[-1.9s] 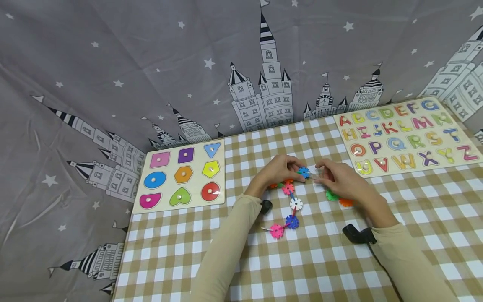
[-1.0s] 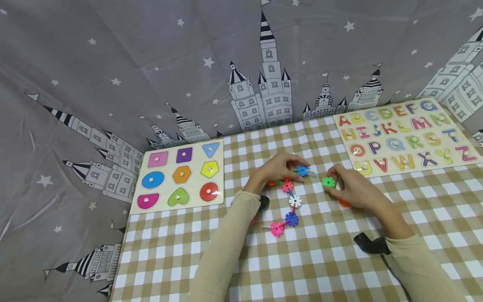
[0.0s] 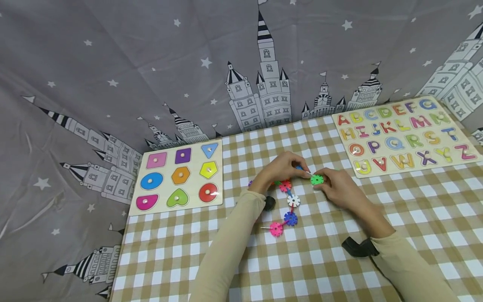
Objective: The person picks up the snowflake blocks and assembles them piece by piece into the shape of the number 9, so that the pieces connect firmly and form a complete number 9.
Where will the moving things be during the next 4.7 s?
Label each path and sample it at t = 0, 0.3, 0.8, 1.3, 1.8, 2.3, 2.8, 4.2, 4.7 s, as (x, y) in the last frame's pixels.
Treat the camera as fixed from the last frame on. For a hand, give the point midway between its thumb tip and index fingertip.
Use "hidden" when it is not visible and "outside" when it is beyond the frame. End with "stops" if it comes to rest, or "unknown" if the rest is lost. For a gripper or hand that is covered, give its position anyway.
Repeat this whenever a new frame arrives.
orange snowflake block: (344, 203) (344, 203) (344, 203) (342, 199) (328, 185) (325, 182) stops
green snowflake block: hidden hidden (337, 173) (337, 173) (337, 173) (337, 173) (337, 173) (331, 184) (330, 184)
left hand: (300, 174) (300, 173) (299, 173) (308, 181) (308, 181) (306, 180) (305, 181) (304, 175) (310, 178)
right hand: (303, 181) (302, 180) (326, 189) (329, 194) (320, 183) (316, 186) (314, 186) (320, 184) (319, 182)

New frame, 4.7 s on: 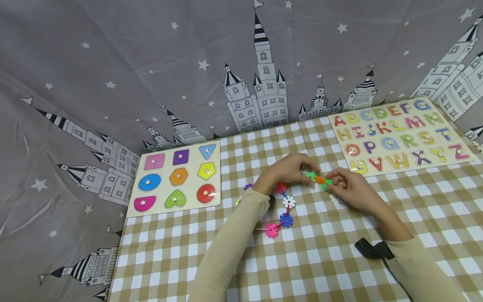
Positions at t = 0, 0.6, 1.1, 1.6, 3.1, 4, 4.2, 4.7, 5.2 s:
white snowflake block: (332, 196) (332, 196) (332, 196) (332, 196) (336, 186) stops
left hand: (307, 179) (307, 180) (307, 179) (306, 180) (316, 182) (315, 183) (314, 184) (314, 184) (318, 185)
right hand: (316, 182) (317, 182) (317, 184) (314, 184) (326, 187) (320, 187) stops

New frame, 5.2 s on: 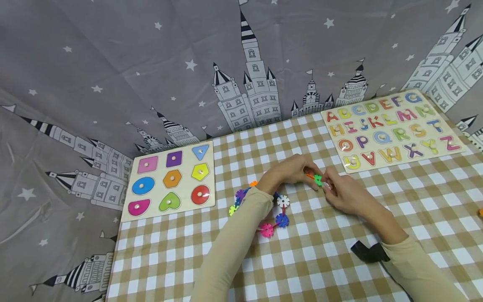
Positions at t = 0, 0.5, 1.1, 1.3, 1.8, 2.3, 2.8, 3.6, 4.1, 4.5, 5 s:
multicolored snowflake block chain: (278, 195) (276, 194) (276, 195) (276, 195) (267, 187) (276, 180) (280, 175) (283, 169) (285, 171) (280, 167) (280, 166)
green snowflake block: hidden hidden hidden hidden (293, 174) (306, 177) (309, 180) (310, 181) (311, 181) (309, 181) (308, 178)
orange snowflake block: (311, 175) (309, 176) (311, 177) (309, 177) (302, 176) (314, 182) (317, 188) stops
green snowflake block: (318, 180) (317, 180) (319, 181) (318, 181) (311, 178) (320, 190) (322, 197) (320, 197) (319, 199) (321, 198) (322, 197)
white snowflake block: (327, 185) (328, 182) (328, 182) (327, 185) (325, 194) (323, 203) (324, 207) (325, 204) hidden hidden hidden
left hand: (311, 183) (309, 182) (311, 183) (311, 182) (249, 178) (248, 175) (249, 163) (241, 162) (283, 175) (307, 187) (306, 185)
right hand: (315, 186) (316, 183) (314, 183) (313, 182) (306, 185) (312, 195) (304, 192) (305, 195) (309, 202) (311, 201) (313, 198)

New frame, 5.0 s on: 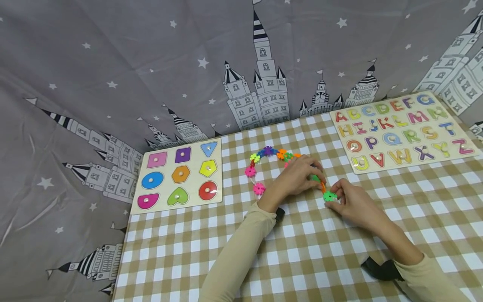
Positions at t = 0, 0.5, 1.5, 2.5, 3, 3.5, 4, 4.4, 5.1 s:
multicolored snowflake block chain: (288, 165) (287, 165) (289, 163) (291, 163) (297, 166) (297, 166) (297, 168) stops
green snowflake block: (315, 178) (314, 177) (313, 177) (315, 180) (306, 195) (306, 194) (302, 198) stops
orange snowflake block: (324, 187) (323, 186) (320, 187) (319, 189) (304, 203) (300, 204) (296, 204) (293, 205) (296, 207)
green snowflake block: (330, 196) (329, 195) (325, 195) (322, 197) (302, 212) (303, 214) (297, 218) (289, 212) (291, 215)
white snowflake block: hidden (336, 199) hidden (327, 206) (302, 223) (303, 224) (295, 226) (291, 225) (285, 223)
left hand: (314, 184) (314, 184) (312, 187) (276, 174) (277, 168) (299, 194) (294, 201) (285, 211) (273, 187)
right hand: (320, 197) (318, 197) (313, 196) (305, 173) (309, 178) (299, 168) (296, 176) (299, 165) (293, 150)

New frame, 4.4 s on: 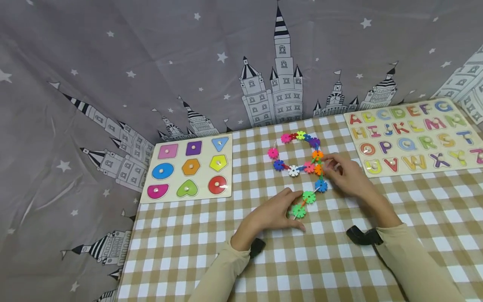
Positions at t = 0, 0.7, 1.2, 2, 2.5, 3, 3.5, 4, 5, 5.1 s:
multicolored snowflake block chain: (309, 168) (308, 170) (306, 169) (307, 170) (306, 171) (307, 173) (307, 173) (307, 176) (300, 176) (301, 175)
green snowflake block: (309, 197) (312, 200) (307, 200) (309, 201) (308, 202) (310, 205) stops
orange snowflake block: (303, 204) (306, 207) (302, 208) (304, 207) (303, 209) (304, 211) (304, 212) (305, 215) stops
green snowflake block: (299, 211) (301, 214) (298, 215) (299, 215) (298, 217) (299, 219) (299, 219) (300, 222) (304, 224) (303, 224)
white snowflake block: (301, 224) (294, 222) (294, 225) (294, 225) (293, 226) (294, 228) (294, 228) (294, 231) (300, 234) (300, 234)
left hand: (296, 210) (285, 185) (266, 146) (268, 148) (268, 149) (268, 151) (268, 153) (268, 156) (261, 160) (260, 159)
right hand: (311, 164) (306, 149) (278, 139) (274, 144) (273, 147) (274, 148) (274, 149) (273, 152) (294, 153) (295, 158)

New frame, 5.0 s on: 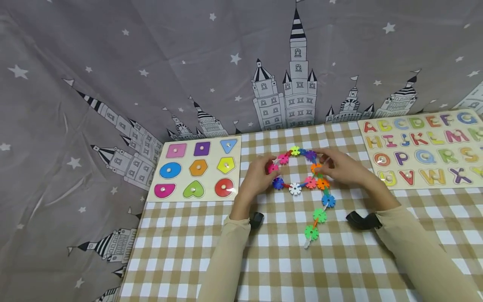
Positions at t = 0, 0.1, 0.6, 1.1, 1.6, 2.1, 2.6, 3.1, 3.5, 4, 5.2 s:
white snowflake block: (308, 243) (308, 243) (303, 246) (301, 245) (302, 244) (302, 245) (301, 246) stops
left hand: (270, 164) (269, 163) (272, 176) (271, 164) (274, 155) (276, 156) (276, 156) (279, 154) (278, 153) (279, 153) (263, 165)
right hand: (305, 159) (306, 164) (310, 173) (310, 170) (309, 154) (300, 153) (301, 155) (299, 154) (299, 155) (300, 155) (296, 165)

